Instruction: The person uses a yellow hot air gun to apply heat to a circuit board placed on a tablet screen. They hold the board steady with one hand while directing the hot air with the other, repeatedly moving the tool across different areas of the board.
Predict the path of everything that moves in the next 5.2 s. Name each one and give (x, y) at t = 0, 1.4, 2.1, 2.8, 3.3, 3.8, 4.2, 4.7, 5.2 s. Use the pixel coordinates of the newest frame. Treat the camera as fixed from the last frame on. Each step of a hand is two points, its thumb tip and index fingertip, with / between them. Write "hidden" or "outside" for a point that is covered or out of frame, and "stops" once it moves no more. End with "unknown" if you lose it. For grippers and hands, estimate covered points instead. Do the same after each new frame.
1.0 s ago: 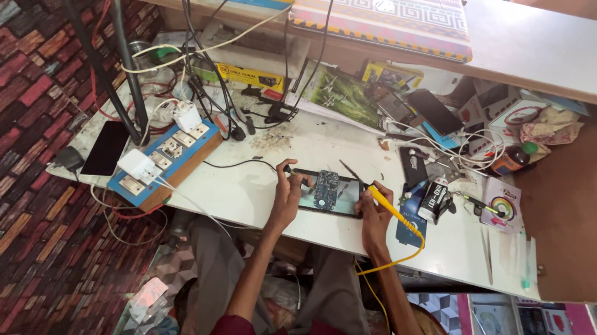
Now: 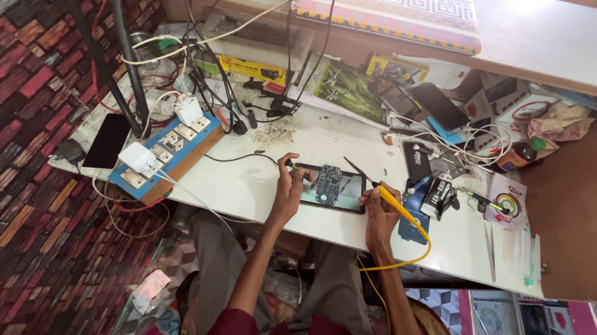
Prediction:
yellow soldering tool: (388, 196) (393, 204) (392, 201) (392, 202) (394, 201) (393, 202) (392, 202) (380, 203) (375, 208)
right hand: (376, 191)/(379, 184) (388, 191)/(386, 194) (385, 188)/(386, 191) (382, 188)/(383, 190) (389, 190)/(386, 191) (385, 189)/(384, 193) (385, 189)/(381, 194) (367, 192)/(368, 197) (362, 198)/(362, 202)

